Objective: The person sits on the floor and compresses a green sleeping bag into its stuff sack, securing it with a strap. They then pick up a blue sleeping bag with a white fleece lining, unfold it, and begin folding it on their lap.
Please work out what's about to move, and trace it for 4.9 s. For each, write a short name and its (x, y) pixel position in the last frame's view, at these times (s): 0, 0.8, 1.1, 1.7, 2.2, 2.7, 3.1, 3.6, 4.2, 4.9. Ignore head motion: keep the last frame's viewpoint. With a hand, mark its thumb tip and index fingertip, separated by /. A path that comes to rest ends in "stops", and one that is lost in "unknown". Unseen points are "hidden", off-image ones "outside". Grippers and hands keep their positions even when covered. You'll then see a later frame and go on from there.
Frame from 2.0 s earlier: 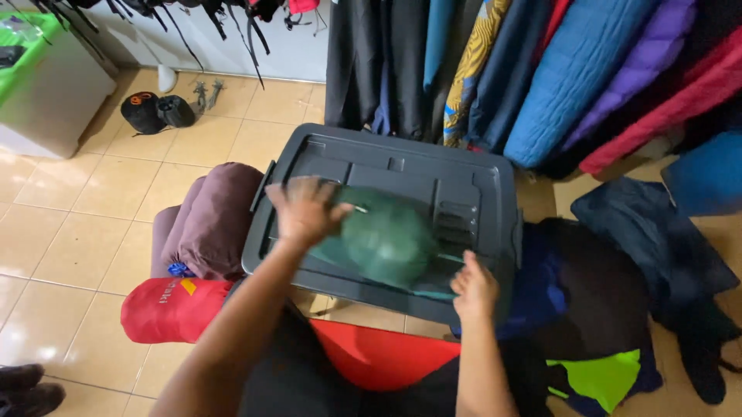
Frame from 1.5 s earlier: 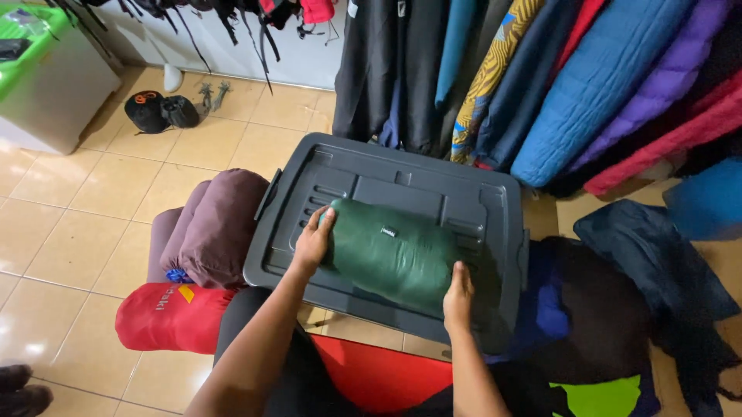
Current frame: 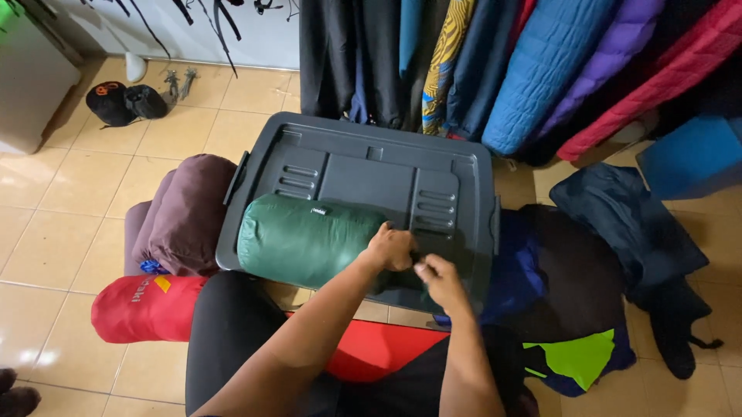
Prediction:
green sleeping bag in stuff sack: (319, 242) (321, 246) (320, 245) (321, 243) (322, 242) (319, 242) (322, 243) (323, 241) (312, 244) (360, 252)
left hand: (410, 261)/(405, 259) (412, 259)/(405, 258) (413, 259)/(404, 255) (414, 255)/(411, 256) (413, 254)/(409, 259) (413, 251)/(407, 256) (415, 252)/(408, 257) (419, 260)/(410, 258) (394, 238)/(387, 226) (299, 224)/(276, 209)
right hand: (418, 267)/(418, 271) (412, 268)/(416, 264) (417, 265)/(421, 260) (422, 261)/(425, 256) (413, 265)/(416, 259) (418, 265)/(419, 261) (416, 264)/(417, 263) (429, 262)/(432, 259) (443, 256)/(453, 240) (421, 257)/(429, 233)

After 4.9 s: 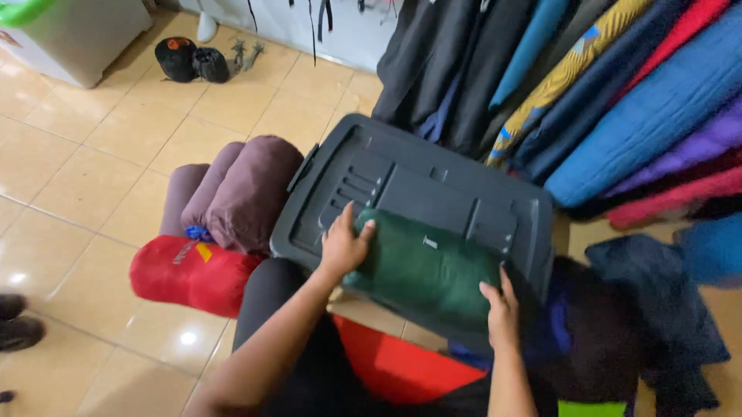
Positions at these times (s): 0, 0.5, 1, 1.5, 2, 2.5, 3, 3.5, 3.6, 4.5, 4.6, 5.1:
green sleeping bag in stuff sack: (424, 270) (415, 274) (428, 277) (430, 277) (420, 281) (265, 237) (154, 253) (167, 240) (164, 239) (303, 332) stops
left hand: (371, 227)/(349, 205) (402, 231)/(382, 210) (359, 222)/(369, 228) (382, 242)/(359, 224) (371, 252)/(355, 237) (176, 233)/(180, 213) (101, 249)/(72, 258) (159, 241)/(153, 268) (156, 241)/(142, 269) outside outside (441, 387)/(410, 356)
right hand: (486, 290)/(494, 267) (441, 266)/(463, 247) (503, 295)/(481, 286) (508, 290)/(483, 284) (498, 301)/(472, 283) (367, 264)/(351, 252) (219, 262)/(217, 272) (227, 278)/(238, 258) (249, 279)/(258, 258) (456, 379)/(462, 373) (467, 369)/(472, 363) (560, 396)/(562, 376)

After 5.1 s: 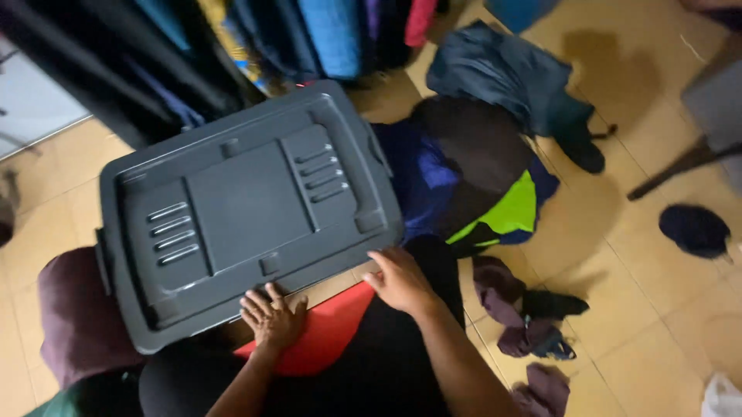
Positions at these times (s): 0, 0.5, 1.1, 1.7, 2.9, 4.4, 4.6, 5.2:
blue sleeping bag with white fleece lining: (417, 180) (417, 180) (499, 200) (467, 208) (327, 300) (358, 330) (356, 314) (343, 415)
left hand: (303, 301)/(268, 287) (380, 273)/(366, 243) (393, 300)/(376, 264) (363, 255)/(347, 226) (261, 246)/(214, 210) (287, 298)/(249, 258) (262, 304)/(266, 280) (325, 293)/(331, 260)
right hand: (368, 276)/(372, 254) (476, 328)/(478, 329) (426, 260)/(437, 257) (413, 269)/(413, 270) (448, 236)/(500, 203) (374, 311)/(363, 271) (383, 275)/(374, 259) (356, 305)/(358, 268)

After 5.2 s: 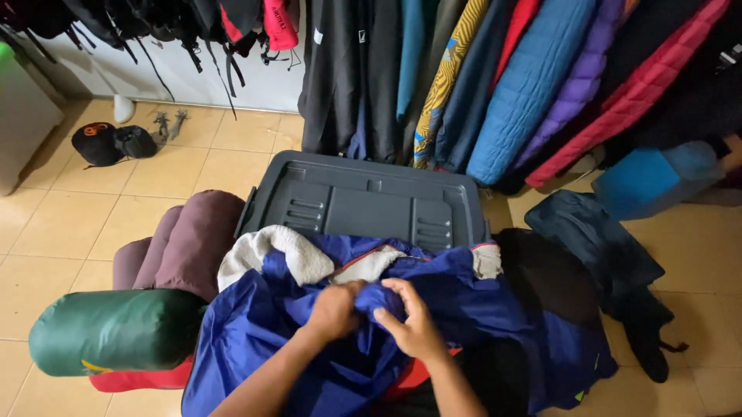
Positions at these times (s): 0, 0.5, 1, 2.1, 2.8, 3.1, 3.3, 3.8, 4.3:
blue sleeping bag with white fleece lining: (371, 315) (340, 277) (397, 295) (396, 296) (404, 284) (397, 287) (402, 281) (384, 293) (388, 291)
left hand: (352, 315)/(362, 287) (250, 230)/(246, 215) (287, 313)/(287, 279) (279, 388)/(282, 356) (336, 304)/(344, 294) (343, 281)/(346, 282) (280, 271)/(281, 274) (325, 320)/(303, 309) (316, 318)/(317, 307)
right hand: (380, 314)/(384, 284) (475, 316)/(486, 303) (682, 314)/(695, 304) (493, 295)/(498, 283) (378, 312)/(368, 285) (392, 309)/(381, 302) (387, 345)/(396, 330) (371, 385)/(378, 381) (354, 342)/(351, 333)

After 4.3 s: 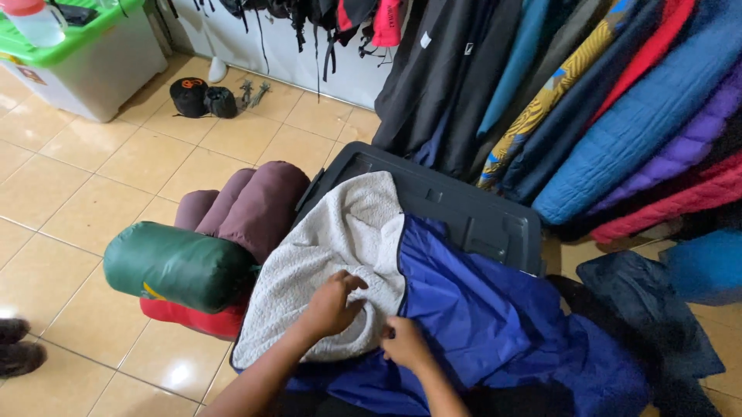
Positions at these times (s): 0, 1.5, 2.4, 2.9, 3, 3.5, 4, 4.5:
blue sleeping bag with white fleece lining: (431, 301) (433, 291) (427, 320) (447, 338) (454, 341) (474, 326) (455, 325) (419, 261)
left hand: (359, 306)/(362, 296) (272, 255)/(280, 237) (406, 281)/(410, 260) (445, 311)/(449, 294) (461, 329)/(470, 310) (458, 277)/(459, 276) (435, 317)/(435, 309) (325, 133)/(310, 109)
right hand: (384, 341)/(383, 331) (464, 353)/(479, 346) outside/(496, 386) (589, 392)/(559, 405) (590, 360)/(558, 376) (544, 324)/(564, 289) (417, 402)/(423, 347) (462, 338)/(483, 315)

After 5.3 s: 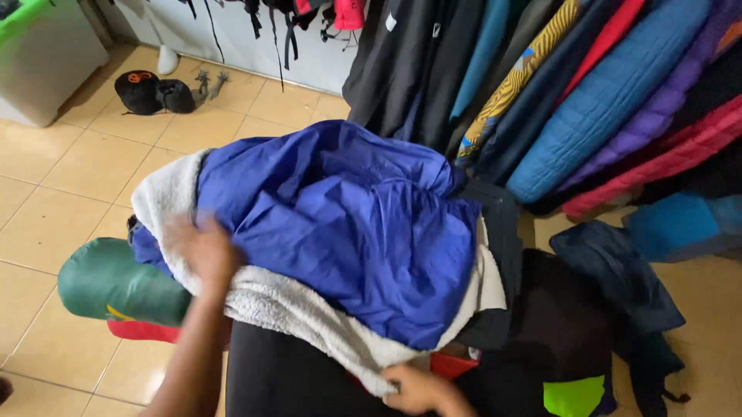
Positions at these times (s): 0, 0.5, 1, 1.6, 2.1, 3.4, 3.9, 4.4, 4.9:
blue sleeping bag with white fleece lining: (336, 237) (334, 231) (335, 231) (344, 235) (320, 234) (354, 236) stops
left hand: (228, 235)/(212, 217) (428, 297)/(413, 279) (402, 324)/(392, 311) (368, 306)/(367, 294) (386, 284)/(392, 274) (395, 329)/(399, 301) (404, 284)/(396, 291) (368, 251)/(368, 259) (399, 329)/(401, 310)
right hand: (395, 395)/(391, 389) (409, 334)/(405, 316) (455, 288)/(453, 298) (498, 293)/(496, 296) (397, 341)/(398, 307) (422, 325)/(432, 312) (432, 340)/(434, 332) (400, 405)/(390, 395) (434, 325)/(429, 306)

